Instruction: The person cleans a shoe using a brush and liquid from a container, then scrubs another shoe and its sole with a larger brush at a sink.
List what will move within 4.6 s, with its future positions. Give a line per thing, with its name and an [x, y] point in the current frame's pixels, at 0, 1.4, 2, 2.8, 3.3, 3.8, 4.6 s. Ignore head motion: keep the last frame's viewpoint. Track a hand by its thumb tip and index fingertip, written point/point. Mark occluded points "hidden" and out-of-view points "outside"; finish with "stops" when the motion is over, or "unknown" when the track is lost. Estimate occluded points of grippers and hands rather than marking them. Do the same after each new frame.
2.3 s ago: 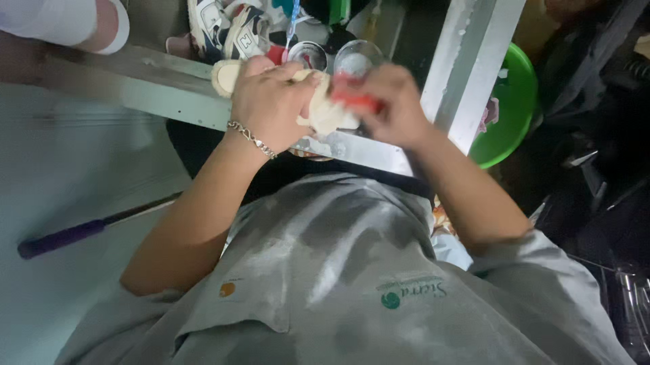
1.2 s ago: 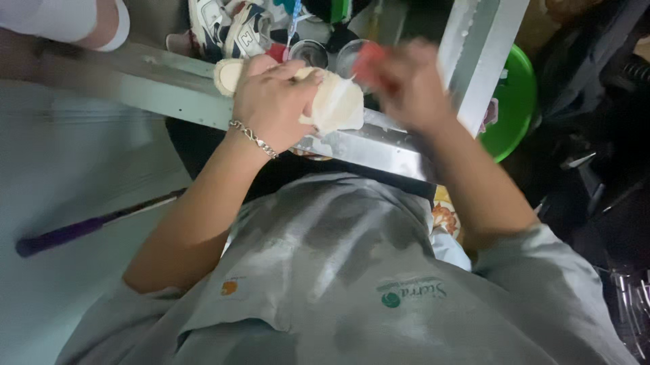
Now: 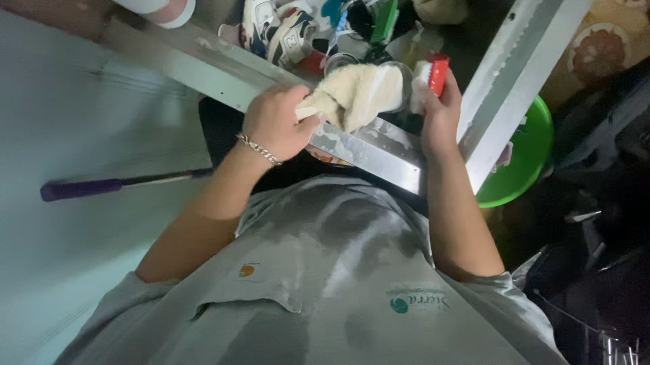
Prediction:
cream fabric sandal: [350, 96] [378, 125] [377, 114] [371, 112] [369, 112] [367, 111] [361, 107]
small red scrub brush: [434, 78] [392, 82] [393, 61] [415, 91] [397, 110] [386, 115] [382, 112]
left hand: [318, 119]/[307, 105] [355, 142]/[375, 68] [370, 147]/[362, 122] [355, 139]/[368, 137] stops
right hand: [416, 86]/[429, 63] [379, 126]/[378, 99] [390, 95]/[385, 55] [401, 116]/[408, 105] [391, 126]/[396, 116] [392, 123]/[380, 115] [382, 122]/[374, 118]

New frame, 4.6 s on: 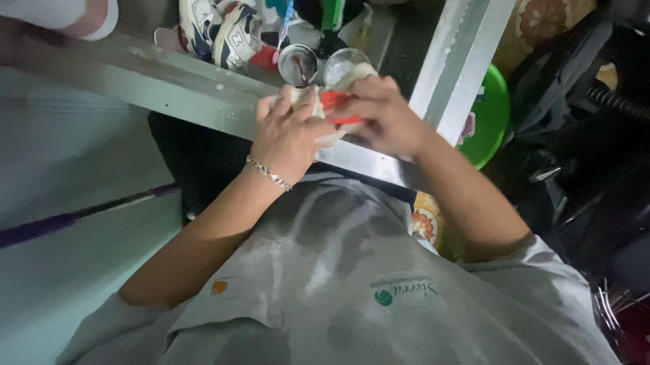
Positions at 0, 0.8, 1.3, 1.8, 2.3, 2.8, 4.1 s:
cream fabric sandal: [319, 103] [316, 106] [325, 110] [329, 110] [328, 107] [321, 118] [326, 152]
small red scrub brush: [340, 106] [337, 108] [357, 85] [368, 62] [354, 70] [336, 98] [403, 99]
left hand: [315, 138]/[331, 132] [314, 140]/[332, 132] [317, 142]/[329, 137] [315, 143]/[331, 135] [317, 143]/[332, 133] [312, 143]/[335, 131] [314, 181]/[315, 141]
right hand: [342, 117]/[334, 114] [346, 111]/[332, 114] [359, 101]/[358, 94] [352, 76]/[357, 77] [352, 83]/[348, 69] [345, 91]/[349, 91] [409, 112]/[404, 85]

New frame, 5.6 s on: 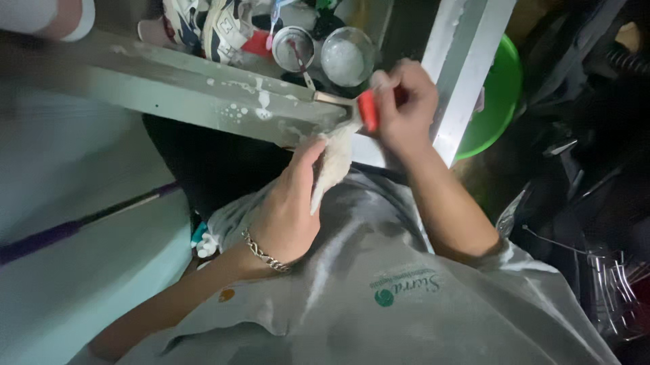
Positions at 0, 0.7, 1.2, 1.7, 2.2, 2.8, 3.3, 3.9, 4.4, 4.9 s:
cream fabric sandal: [334, 157] [310, 154] [276, 111] [293, 73] [334, 94] [321, 95] [331, 104] [325, 117] [294, 122] [272, 110]
small red scrub brush: [366, 111] [342, 121] [346, 72] [349, 33] [375, 68] [335, 126] [356, 94] [362, 80] [343, 79] [339, 61]
left hand: [316, 187]/[325, 142] [295, 174]/[293, 128] [225, 135]/[254, 80] [314, 100]/[289, 68] [355, 102]/[333, 84] [330, 120]/[338, 86] [336, 110]/[338, 79] [311, 135]/[317, 103] [284, 145]/[263, 123] [254, 131]/[217, 111]
right hand: [372, 81]/[386, 105] [342, 83]/[360, 103] [341, 72]/[343, 48] [356, 52]/[361, 42] [404, 42]/[395, 55] [354, 81]/[359, 96] [368, 71]/[368, 88] [388, 44]/[393, 73] [369, 35]/[378, 68] [348, 41]/[349, 71]

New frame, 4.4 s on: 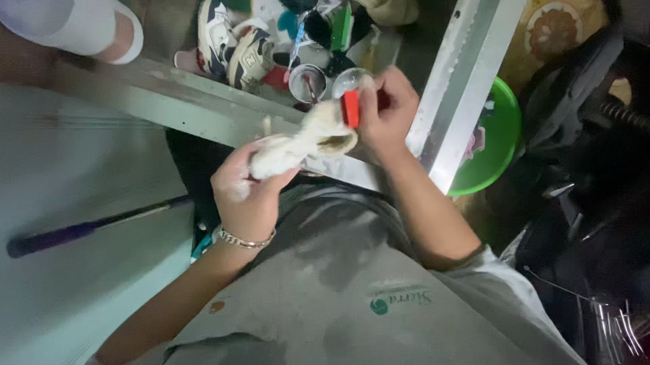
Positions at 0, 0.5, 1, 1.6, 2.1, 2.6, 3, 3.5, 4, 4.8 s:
cream fabric sandal: [303, 142] [285, 130] [280, 125] [314, 122] [285, 111] [281, 151] [271, 99] [272, 94] [300, 125] [337, 93]
small red scrub brush: [349, 108] [347, 93] [348, 101] [328, 140] [382, 62] [402, 39] stops
large black handled brush: [327, 32] [327, 32] [327, 32] [327, 32] [327, 32] [327, 32] [327, 32] [339, 9] [368, 11] [454, 16]
left hand: [293, 161]/[276, 141] [268, 148]/[237, 128] [321, 143]/[321, 137] [298, 140]/[306, 138] [255, 130]/[272, 108] [323, 181]/[278, 166] [290, 160]/[285, 132] [279, 139]/[266, 119] [262, 151]/[276, 113] [289, 122]/[289, 71]
right hand: [373, 73]/[380, 101] [355, 77]/[355, 102] [353, 84]/[360, 98] [324, 112]/[344, 121] [400, 39]/[403, 67] [363, 54]/[364, 48] [339, 68]/[352, 54] [357, 43]/[352, 24] [376, 96]/[380, 95] [375, 92]/[407, 92]

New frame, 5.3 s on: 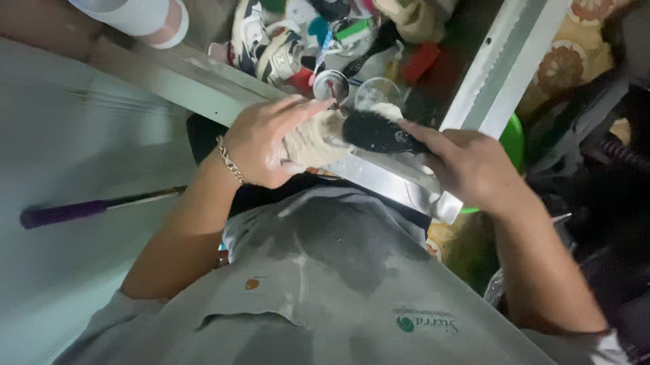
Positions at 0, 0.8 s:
cream fabric sandal: [320, 139] [331, 70]
large black handled brush: [384, 135] [362, 106]
left hand: [299, 163]/[330, 105] [294, 69]/[323, 50]
right hand: [429, 156]/[412, 120] [369, 121]/[365, 106]

